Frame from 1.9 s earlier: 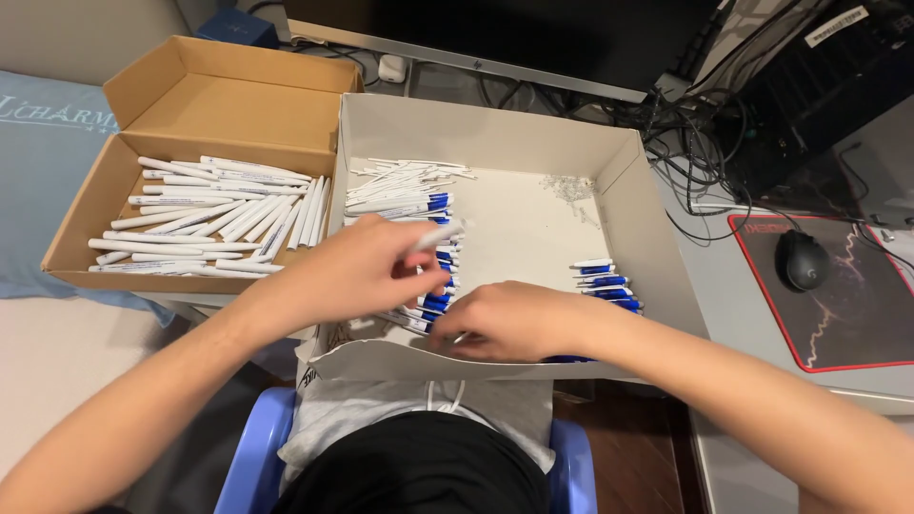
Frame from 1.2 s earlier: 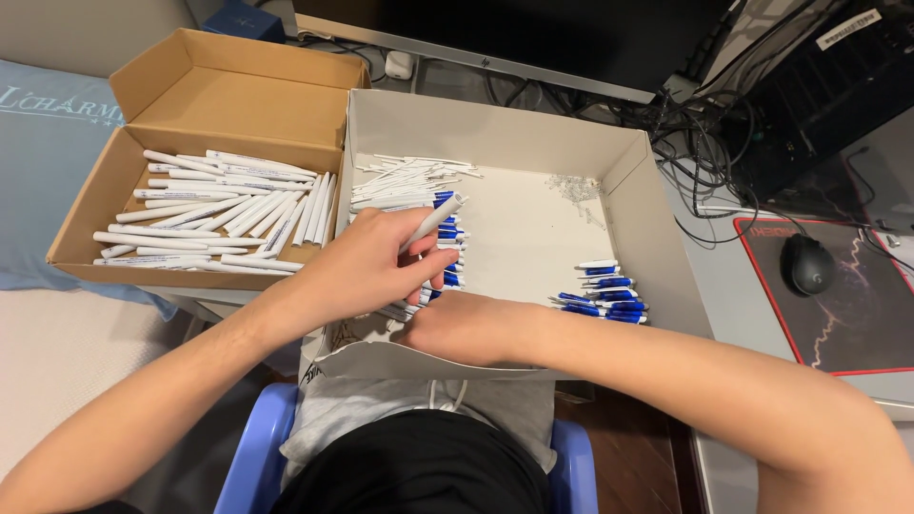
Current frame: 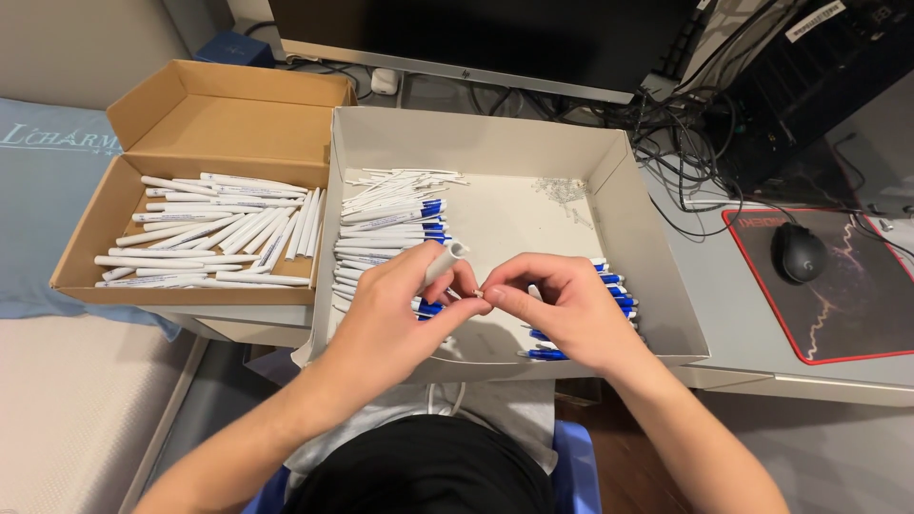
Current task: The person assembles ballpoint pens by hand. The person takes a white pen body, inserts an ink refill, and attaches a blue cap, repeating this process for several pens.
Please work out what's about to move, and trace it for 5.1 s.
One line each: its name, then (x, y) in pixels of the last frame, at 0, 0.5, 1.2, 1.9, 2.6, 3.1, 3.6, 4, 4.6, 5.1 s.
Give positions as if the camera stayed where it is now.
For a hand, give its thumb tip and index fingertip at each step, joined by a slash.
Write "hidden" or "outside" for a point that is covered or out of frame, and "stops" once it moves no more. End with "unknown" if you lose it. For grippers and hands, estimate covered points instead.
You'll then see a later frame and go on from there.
white pen barrel: (440, 264) (407, 253) (436, 265) (448, 274) (441, 263) (442, 261) (444, 257) (454, 271) (464, 281) (463, 289)
blue pen cap with white clip: (527, 274) (521, 283) (504, 286) (500, 294) (499, 299) (499, 298) (529, 278) (519, 283) stops
tiny beige pen insert: (480, 293) (460, 284) (467, 291) (472, 300) hidden hidden hidden hidden hidden hidden
left hand: (480, 302)/(438, 306) (458, 295)/(414, 297) (460, 299)/(431, 306) (464, 307)/(439, 307) (462, 306)/(437, 305) (471, 305)/(438, 301) (444, 271)/(446, 255) (450, 281)/(464, 268) (455, 288)/(465, 278) (461, 298)/(472, 286)
right hand: (492, 294)/(481, 293) (521, 291)/(482, 254) (498, 298)/(487, 282) (493, 306)/(479, 288) (490, 311)/(475, 291) (490, 310)/(478, 294) (526, 285)/(514, 265) (512, 295)/(500, 273) (510, 298)/(496, 281) (505, 299)/(491, 283)

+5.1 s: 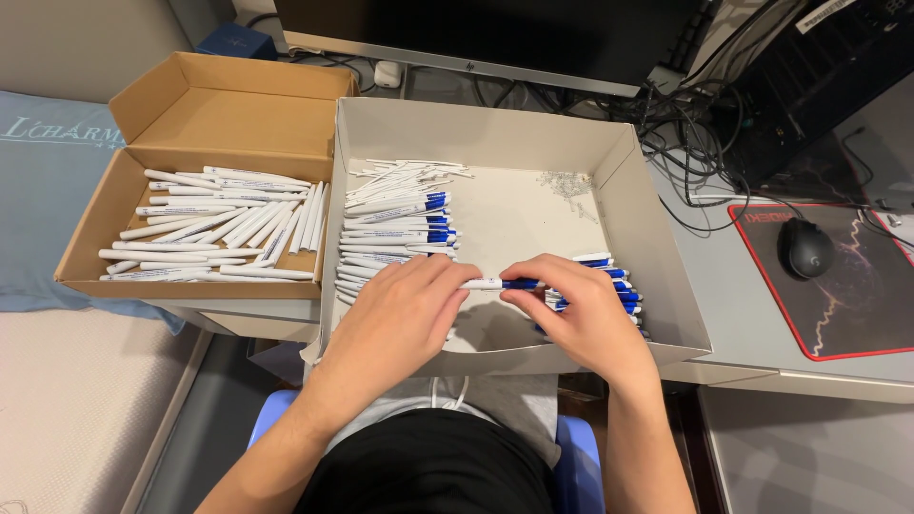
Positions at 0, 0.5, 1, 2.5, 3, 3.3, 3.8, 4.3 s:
blue pen cap with white clip: (520, 284) (516, 284) (504, 291) (502, 295) (509, 288) (501, 291) (506, 294) (510, 291)
right hand: (510, 294)/(496, 279) (514, 296)/(493, 267) (515, 285)/(502, 304) (514, 291)/(501, 300) (511, 298)/(495, 285) (513, 289)/(501, 302) (509, 298)/(498, 288) (511, 302)/(499, 281)

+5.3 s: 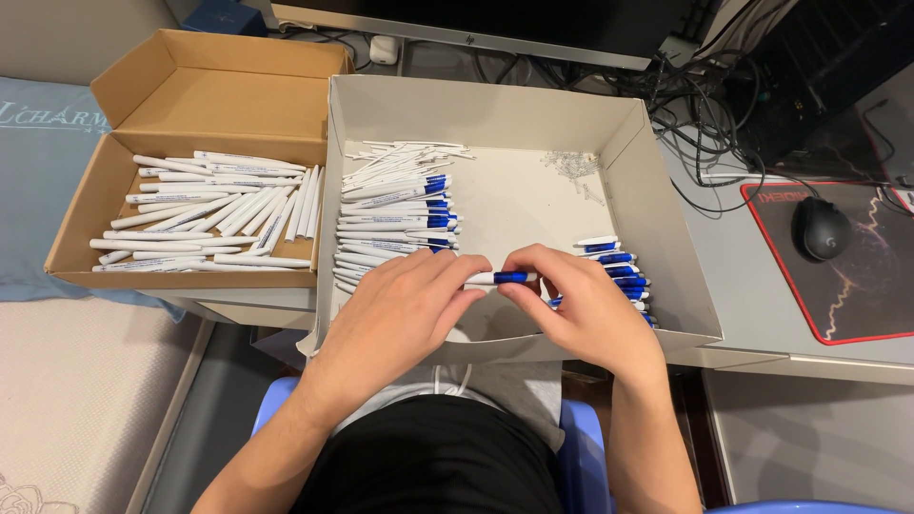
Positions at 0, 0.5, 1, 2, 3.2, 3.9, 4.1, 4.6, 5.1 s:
white pen barrel: (471, 278) (471, 280) (469, 283) (472, 283) (456, 259) hidden hidden hidden hidden
blue pen cap with white clip: (513, 277) (508, 280) (507, 283) (511, 283) (488, 258) hidden hidden hidden hidden
left hand: (476, 293)/(484, 274) (473, 287)/(472, 278) (473, 292)/(474, 274) (474, 294)/(474, 283) (445, 271)/(450, 253) (402, 246)/(402, 235) (394, 184)/(397, 177) (390, 163)/(390, 172) (388, 164)/(389, 171)
right hand: (510, 286)/(499, 271) (506, 290)/(496, 270) (514, 288)/(495, 268) (508, 289)/(496, 280) (585, 236)/(554, 263) (603, 153)/(604, 168) (598, 148)/(601, 168) (594, 147)/(602, 170) (592, 170)/(598, 170)

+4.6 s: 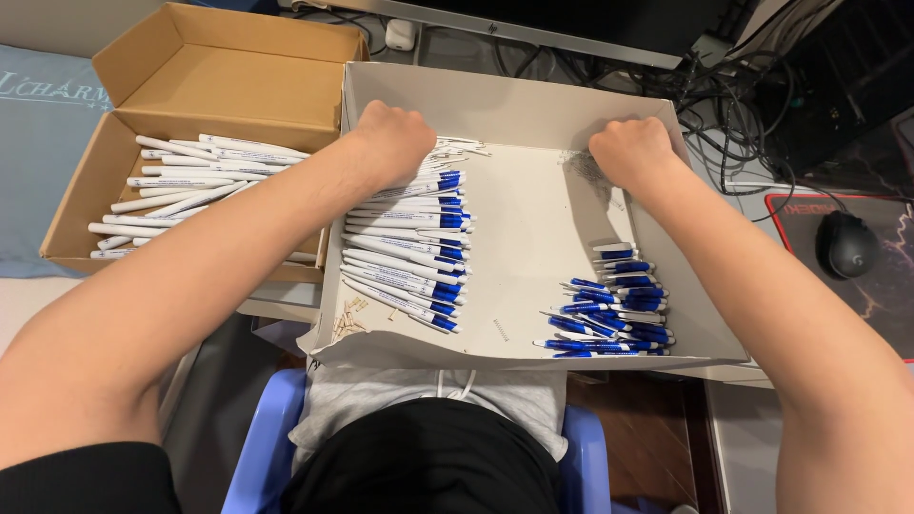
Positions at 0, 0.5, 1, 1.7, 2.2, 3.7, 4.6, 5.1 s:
left hand: (404, 147)/(404, 157) (403, 148)/(403, 155) (401, 151)/(402, 155) (396, 143)/(399, 145) (381, 131)/(392, 135) (454, 246)/(471, 249) (452, 242)/(470, 242) (485, 255)/(501, 265)
right hand: (613, 141)/(621, 165) (611, 164)/(617, 165) (620, 191)/(616, 193) (624, 182)/(627, 190) (614, 193)/(615, 201) (581, 262)/(564, 256) (587, 251)/(570, 246) (581, 230)/(567, 243)

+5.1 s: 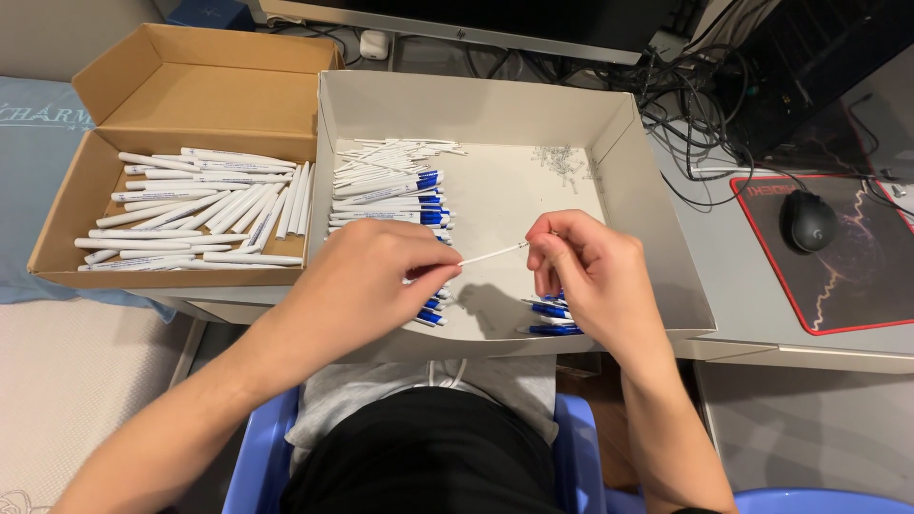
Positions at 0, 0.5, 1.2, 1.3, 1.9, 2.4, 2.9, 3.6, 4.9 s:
thin white ink refill: (487, 256) (490, 221) (581, 233) (597, 232) (568, 226) (554, 233) (552, 237) (553, 234) (490, 240)
small metal spring: (523, 244) (528, 194) (596, 186) (603, 183) (560, 206) (542, 213) (536, 217) (531, 221) hidden
white pen barrel: hidden hidden hidden hidden hidden hidden hidden (259, 170) (405, 251)
left hand: (444, 266)/(461, 275) (444, 253)/(458, 256) (349, 185)/(367, 163) (275, 140)/(283, 142) (298, 221)/(283, 207) (300, 229)/(274, 235) (300, 235)/(274, 249) (314, 186)/(312, 162) (415, 263)/(447, 235)
right hand: (537, 236)/(525, 249) (581, 213)/(563, 169) (588, 218)/(560, 246) (603, 217)/(591, 257) (579, 237)/(561, 259) (566, 251)/(546, 258) (562, 255)/(545, 256) (568, 247)/(551, 250) (511, 246)/(451, 214)

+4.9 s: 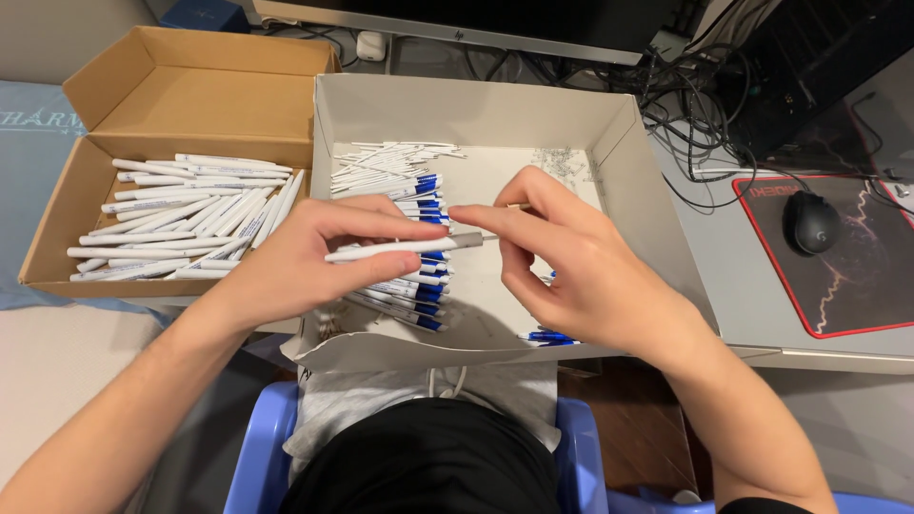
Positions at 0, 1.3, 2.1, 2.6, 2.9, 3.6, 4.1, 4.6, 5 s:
white pen barrel: (406, 248) (383, 223) (393, 229) (398, 230) (398, 231) (396, 232) stops
blue pen cap with white clip: hidden hidden hidden hidden hidden hidden (577, 247) (583, 241) (575, 207)
left hand: (415, 260)/(447, 232) (391, 244)/(392, 232) (390, 255)/(389, 238) (395, 255)/(394, 242) (393, 259)/(394, 243) (397, 263)/(395, 242) (391, 247)/(404, 254) (385, 255)/(385, 261) (397, 251)/(393, 259)
right hand: (510, 243)/(451, 211) (473, 234)/(444, 258) (438, 343)/(437, 352) (414, 351)/(422, 355) (425, 349)/(432, 351) (422, 347)/(417, 351) (522, 221)/(514, 221) (580, 238)/(592, 247) (576, 205)/(573, 210)

